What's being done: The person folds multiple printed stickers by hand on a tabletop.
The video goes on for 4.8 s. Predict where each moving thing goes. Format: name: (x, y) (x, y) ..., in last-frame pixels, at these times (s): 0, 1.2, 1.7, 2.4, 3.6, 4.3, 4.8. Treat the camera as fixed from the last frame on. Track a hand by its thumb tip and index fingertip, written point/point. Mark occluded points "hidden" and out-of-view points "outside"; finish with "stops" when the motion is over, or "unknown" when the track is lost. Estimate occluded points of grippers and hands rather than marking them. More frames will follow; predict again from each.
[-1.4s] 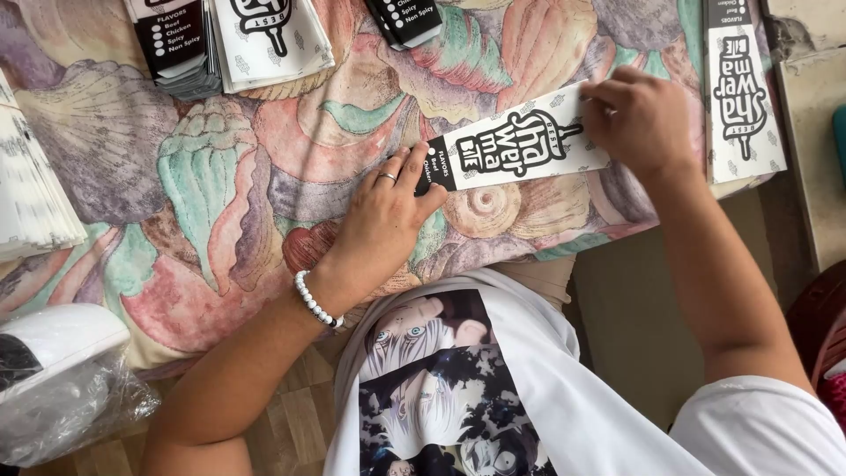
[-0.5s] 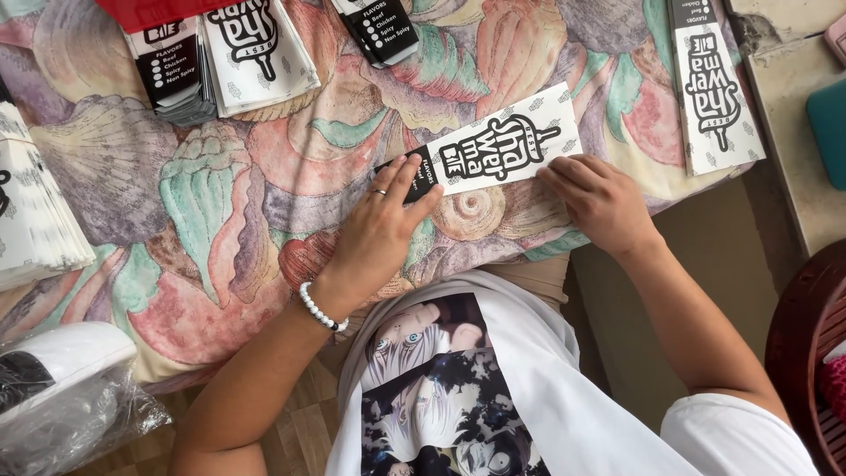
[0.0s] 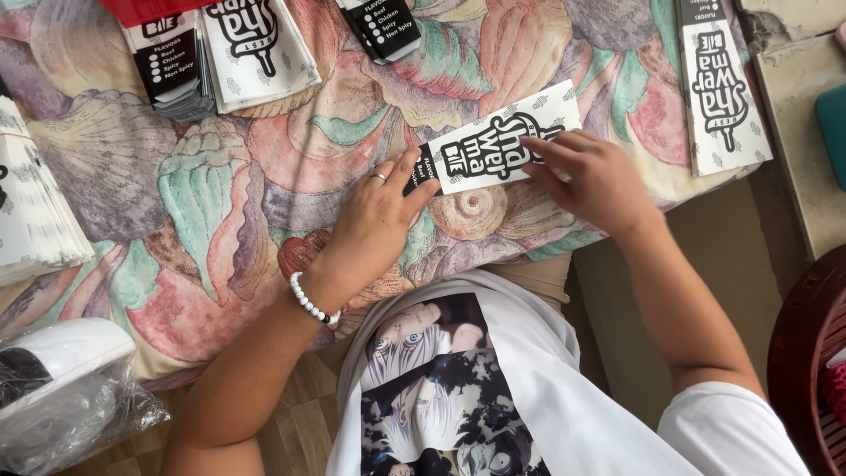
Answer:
folded Shawerma Bite printed wrapper: (492, 145) (487, 154) (478, 164) (517, 159) (719, 78) stops
left hand: (397, 198)/(430, 189) (435, 197)/(439, 164) (423, 153)/(420, 163) (480, 158)/(434, 167) outside outside outside
right hand: (532, 167)/(523, 146) (458, 152)/(462, 123) (501, 153)/(521, 144) (540, 150)/(552, 147) outside outside outside

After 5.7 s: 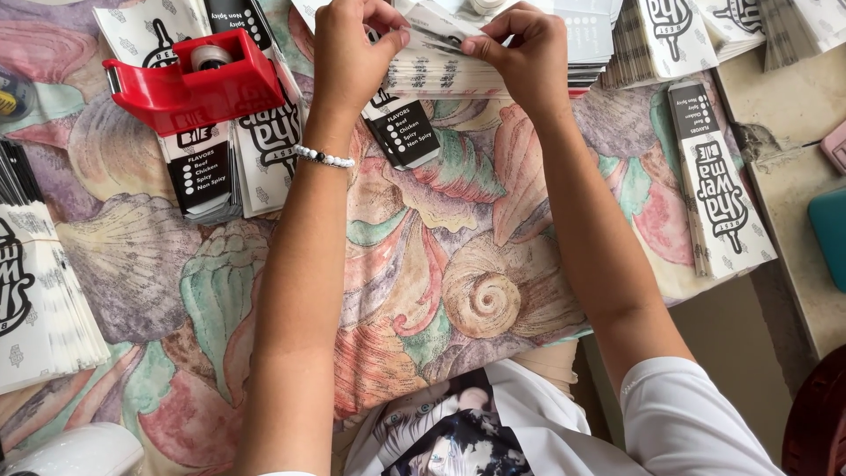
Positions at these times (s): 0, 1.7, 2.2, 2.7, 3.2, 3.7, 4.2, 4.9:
Shawerma Bite printed wrapper sheet: (489, 24) hidden (491, 31) (546, 62) (470, 261) (465, 260) (459, 278) (466, 290)
small white bottle: (486, 4) outside hidden hidden hidden (471, 25) stops
right hand: (459, 42)/(481, 41) (464, 13)/outside (529, 50)/(552, 25) (605, 36)/(597, 28) (534, 240)/(526, 188) (561, 235)/(557, 210) (550, 223)/(566, 197) (565, 219)/(577, 214)

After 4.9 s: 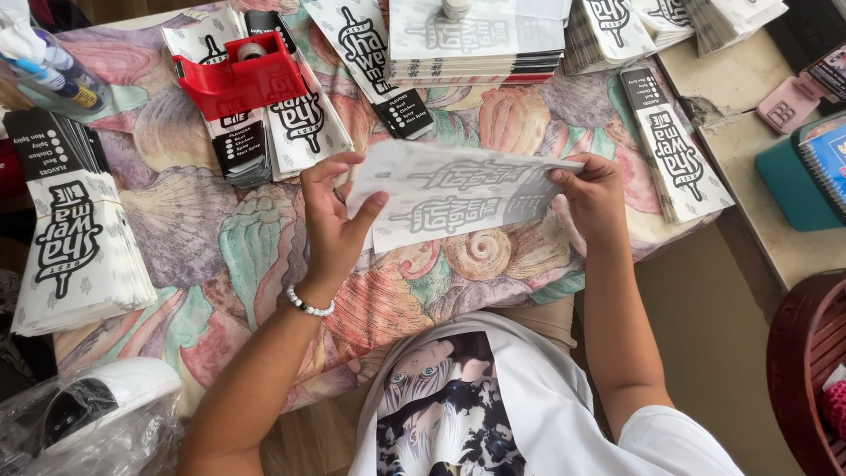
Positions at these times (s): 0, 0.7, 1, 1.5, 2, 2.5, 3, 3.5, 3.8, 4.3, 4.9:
Shawerma Bite printed wrapper sheet: (460, 192) (453, 179) (450, 168) (452, 185) (454, 165) (452, 182) (453, 170) (446, 166) (442, 163) (448, 179) (457, 245)
left hand: (387, 194)/(343, 167) (389, 194)/(395, 188) (389, 189)/(394, 187) (387, 193)/(390, 193) (393, 186)/(395, 183) (391, 187)/(392, 180) (400, 189)/(400, 181) (396, 191)/(399, 185) (399, 194)/(402, 187) (408, 220)/(413, 212) (386, 193)/(387, 176)
right hand: (544, 171)/(555, 166) (526, 179)/(552, 129) (516, 192)/(553, 119) (518, 182)/(535, 135) (516, 175)/(527, 154) (510, 184)/(521, 163) (507, 182)/(517, 170) (496, 140)/(510, 113) (487, 129)/(489, 126) (495, 122)/(494, 128) (449, 181)/(448, 180)

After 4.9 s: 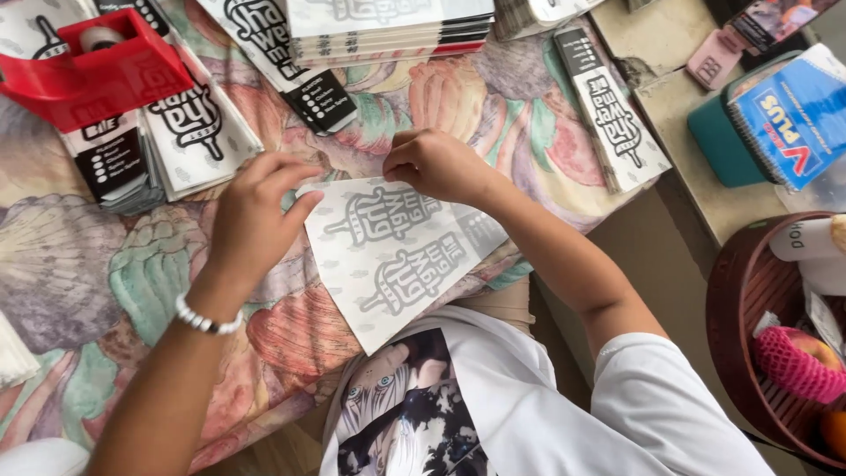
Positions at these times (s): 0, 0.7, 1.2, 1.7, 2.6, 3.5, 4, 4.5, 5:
left hand: (319, 197)/(317, 177) (322, 195)/(327, 191) (316, 195)/(320, 193) (311, 191)/(320, 197) (316, 192)/(323, 208) (322, 198)/(342, 196) (350, 213)/(350, 190) stops
right hand: (390, 174)/(389, 174) (389, 180)/(394, 180) (395, 180)/(394, 179) (403, 180)/(394, 177) (406, 189)/(378, 187) (407, 188)/(368, 190) (422, 178)/(406, 181) (466, 163)/(451, 161) (467, 163)/(449, 163)

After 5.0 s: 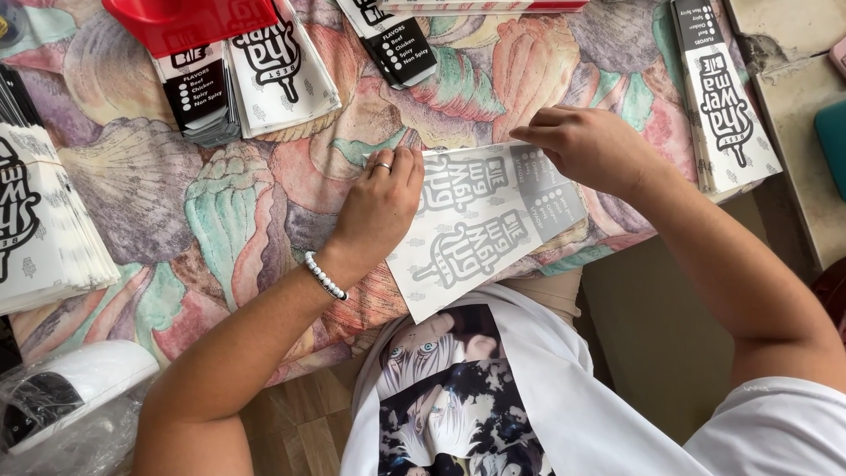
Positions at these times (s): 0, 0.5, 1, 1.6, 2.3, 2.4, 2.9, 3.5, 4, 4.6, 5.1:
left hand: (408, 182)/(414, 153) (408, 182)/(416, 150) (403, 176)/(415, 149) (405, 178)/(432, 157) (420, 182)/(445, 156) (420, 181)/(445, 156) (414, 177)/(443, 149) (403, 167)/(417, 159) (405, 173)/(422, 159) (402, 172)/(422, 159) (398, 174)/(411, 164)
right hand: (538, 140)/(517, 138) (539, 142)/(515, 136) (537, 152)/(512, 144) (532, 157)/(499, 153) (537, 161)/(528, 157) (549, 162)/(546, 159) (524, 142)/(511, 135) (556, 161)/(547, 153) (456, 174)/(453, 163) (478, 172)/(471, 161) (544, 168)/(539, 154)

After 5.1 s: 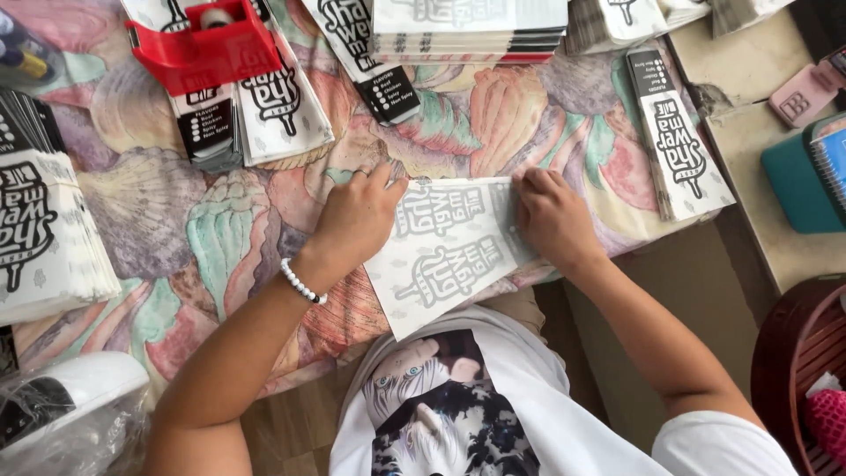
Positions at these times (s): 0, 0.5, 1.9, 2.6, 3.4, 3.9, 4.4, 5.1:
Shawerma Bite printed wrapper sheet: (452, 242) (453, 244) (483, 178) (447, 178) (463, 187) (461, 194) (460, 189) (462, 186)
left hand: (385, 199)/(397, 191) (452, 225)/(451, 163) (324, 198)/(367, 154) (366, 181)/(367, 171) (377, 216)/(385, 216) (383, 229)/(382, 228) (384, 239)/(383, 224) (385, 240)/(387, 214)
right hand: (518, 195)/(514, 183) (521, 189)/(514, 180) (528, 140)/(519, 121) (442, 164)/(435, 144) (415, 251)/(411, 241) (422, 250)/(417, 249) (425, 239)/(422, 237) (448, 202)/(441, 193)

